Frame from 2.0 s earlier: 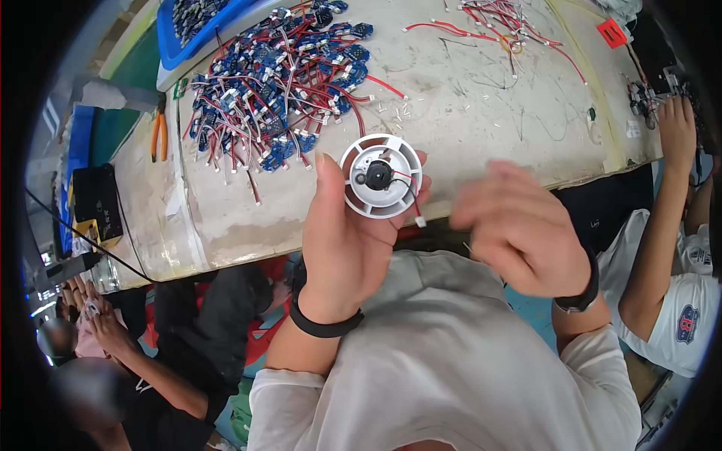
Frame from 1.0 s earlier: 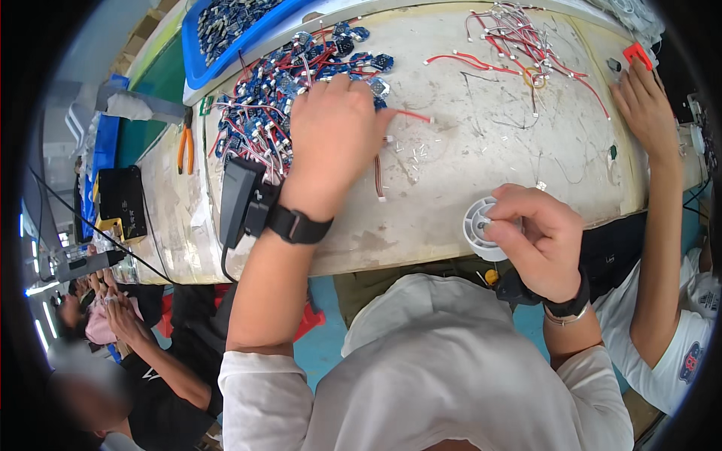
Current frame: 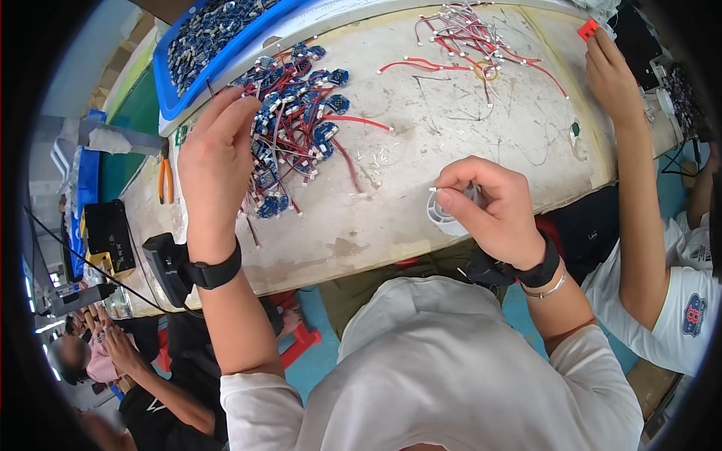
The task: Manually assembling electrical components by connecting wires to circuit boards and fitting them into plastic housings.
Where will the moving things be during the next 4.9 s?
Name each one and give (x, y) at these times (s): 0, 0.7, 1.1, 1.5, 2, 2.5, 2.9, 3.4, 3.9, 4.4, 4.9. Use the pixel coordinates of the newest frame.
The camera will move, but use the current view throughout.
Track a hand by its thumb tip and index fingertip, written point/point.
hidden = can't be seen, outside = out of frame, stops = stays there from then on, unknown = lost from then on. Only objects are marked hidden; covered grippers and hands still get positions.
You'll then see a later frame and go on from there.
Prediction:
white round plastic motor housing: (453, 209) (453, 245) (465, 251) (456, 261) (432, 265) (229, 244) (149, 229) (149, 237) stops
blue circuit board with red wires: (246, 97) (412, 222) (425, 233) (431, 245) (401, 260) (185, 256) (138, 245) hidden hidden hidden hidden
left hand: (248, 113)/(253, 97) (410, 232)/(414, 200) (416, 245)/(418, 220) (419, 251)/(427, 227) (401, 268)/(402, 244) (178, 272)/(171, 237) (128, 250)/(131, 246) (234, 192)/(235, 176) (404, 291)/(410, 281) (379, 246)/(353, 224) (373, 309)/(365, 307)
right hand: (441, 198)/(440, 191) (432, 220)/(433, 218) (442, 238)/(449, 232) (447, 246)/(451, 245) (428, 262)/(428, 254) (444, 257)/(430, 235) (481, 242)/(476, 235) (471, 244)/(472, 238) (475, 283)/(479, 279) (468, 276)/(472, 250) (480, 313)/(477, 304)

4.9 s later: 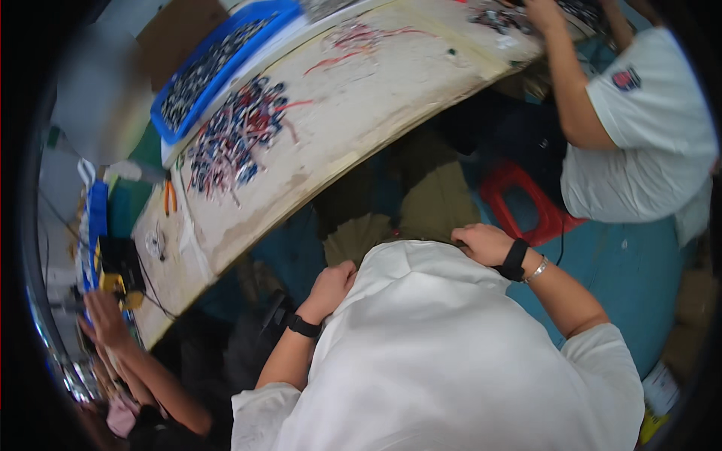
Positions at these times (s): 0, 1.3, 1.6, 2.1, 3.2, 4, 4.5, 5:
left hand: (358, 274)/(351, 275) (335, 307)/(339, 304) (339, 299)/(342, 297) (361, 321)/(362, 320) (288, 204)/(286, 197) (184, 43)/(185, 26) (240, 45)/(237, 44) (217, 13)/(221, 2)
right hand: (463, 250)/(458, 243) (393, 132)/(384, 131) (384, 120)/(377, 120) (391, 122)/(390, 122) (425, 90)/(429, 87) outside (376, 9)/(371, 1) (366, 34)/(367, 31)

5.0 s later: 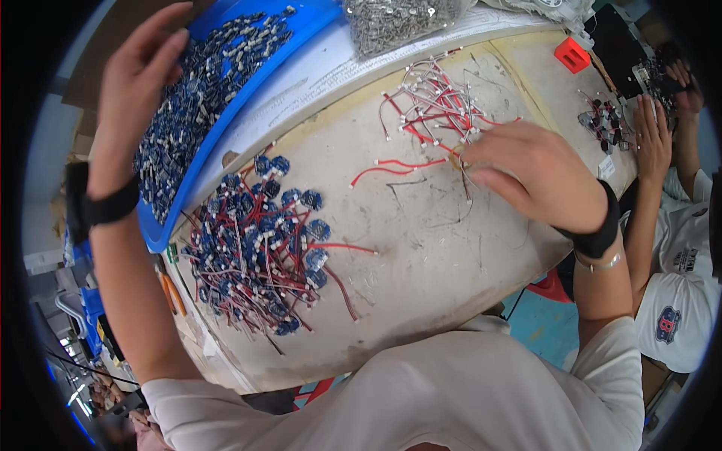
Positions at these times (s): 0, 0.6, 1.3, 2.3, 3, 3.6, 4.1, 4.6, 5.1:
small blue circuit board: hidden (320, 326) (373, 277) (387, 284) (378, 285) (380, 290) (388, 299) (384, 301) (396, 300)
thin wire with white connectors: hidden hidden (421, 273) (432, 273) (426, 277) (429, 290) (432, 294) (428, 292) (436, 287)
left hand: (182, 37)/(190, 8) (283, 314)/(328, 322) (366, 273)/(370, 249) (380, 286)/(373, 256) (379, 293)/(370, 264) (381, 300)/(367, 275) (385, 304)/(373, 286) (391, 308)/(378, 285) (404, 311)/(401, 290)
right hand: (481, 170)/(482, 160) (393, 126)/(392, 127) (411, 280)/(403, 273) (413, 287)/(412, 281) (404, 289)/(406, 285) (403, 300)/(405, 294) (406, 301)/(409, 301) (401, 309)/(402, 302) (407, 309)/(409, 301)

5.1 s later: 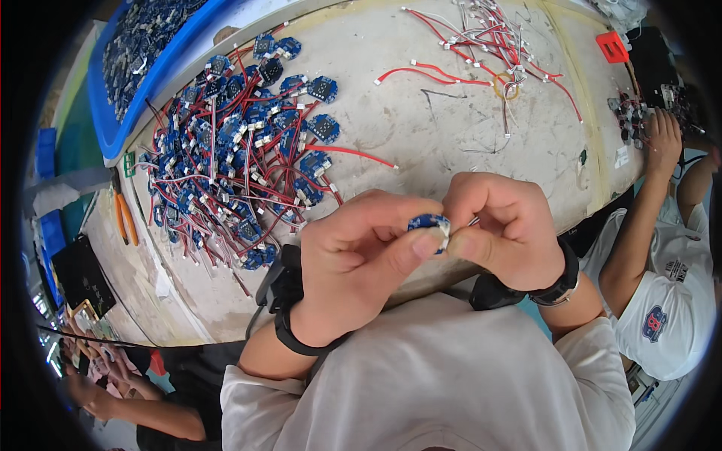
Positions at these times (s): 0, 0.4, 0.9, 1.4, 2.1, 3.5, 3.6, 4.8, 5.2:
small blue circuit board: (429, 230) (405, 216) (201, 154) hidden hidden hidden hidden hidden hidden
thin wire with white connectors: (470, 222) (453, 215) (239, 151) (231, 161) hidden hidden hidden hidden hidden
small blue circuit board: hidden hidden hidden hidden hidden (410, 210) (412, 208) (422, 200) (412, 202)
thin wire with white connectors: hidden hidden hidden outside (544, 138) (438, 193) (443, 193) (458, 210) (466, 213)
left hand: (435, 248)/(439, 217) (407, 229)/(405, 198) (197, 163)/(192, 143) (198, 162)/(193, 137) outside (414, 198)/(421, 174) (414, 197)/(420, 174) (412, 215)/(412, 187) (410, 217)/(405, 188)
right hand: (445, 244)/(447, 233) (423, 232)/(431, 225) (463, 31)/(460, 32) outside (530, 135)/(529, 123) (449, 200)/(447, 182) (450, 202)/(448, 182) (449, 210)/(455, 205) (447, 210)/(453, 203)

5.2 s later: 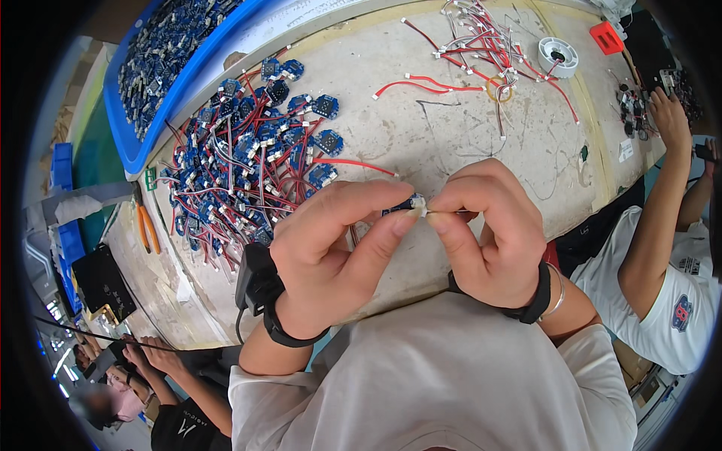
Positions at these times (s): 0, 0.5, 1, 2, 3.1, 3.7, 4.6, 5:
small blue circuit board: (406, 205) (415, 220) (415, 212) (399, 191) (406, 186) (408, 179) (418, 239) (432, 231)
white round plastic motor housing: (557, 56) (557, 56) (557, 56) (534, 108) (459, 251) (494, 250) (475, 255) (467, 258)
left hand: (405, 219)/(397, 192) (417, 233)/(410, 203) (415, 229)/(414, 193) (398, 201)/(402, 176) (413, 229)/(455, 223) (393, 188)/(400, 162) (427, 247)/(434, 224) (426, 231)/(430, 223)
right hand: (439, 211)/(442, 204) (437, 226)/(445, 220) (439, 219)/(444, 216) (538, 145)/(543, 58) (472, 301)/(460, 296) (492, 216)/(482, 207) (503, 230)/(499, 213) (455, 236)/(450, 224)

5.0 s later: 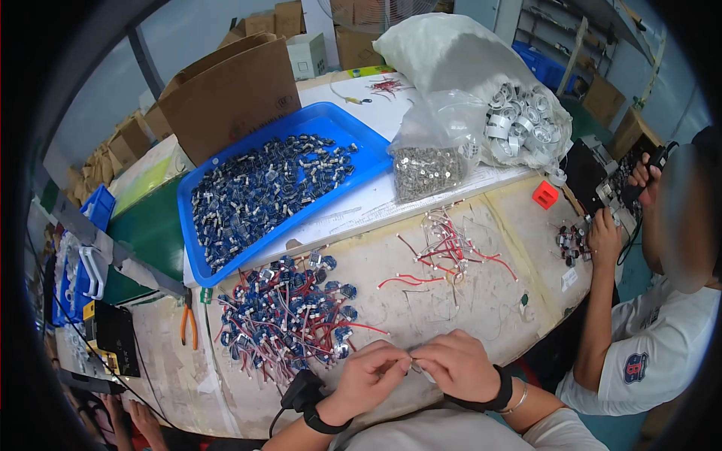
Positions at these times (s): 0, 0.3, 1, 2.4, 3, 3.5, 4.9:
white round plastic motor housing: (428, 372) (435, 364) (419, 355) (162, 349) hidden hidden hidden
white round plastic motor housing: hidden hidden hidden hidden (510, 215) (518, 188) (419, 352)
bunch of loose red and white wires: (447, 248) (447, 248) (447, 248) (447, 248) (406, 252) (401, 250) (401, 250)
left hand: (405, 362)/(408, 358) (407, 360)/(408, 349) (401, 364)/(397, 347) (140, 348)/(138, 340) (360, 350)/(366, 309) (362, 388)/(372, 356) (400, 357)/(403, 329)
right hand: (421, 363)/(417, 354) (431, 359)/(432, 356) (417, 360)/(421, 357) (478, 294)/(478, 282) (427, 246)/(427, 227) (504, 182)/(512, 173) (432, 366)/(422, 323)

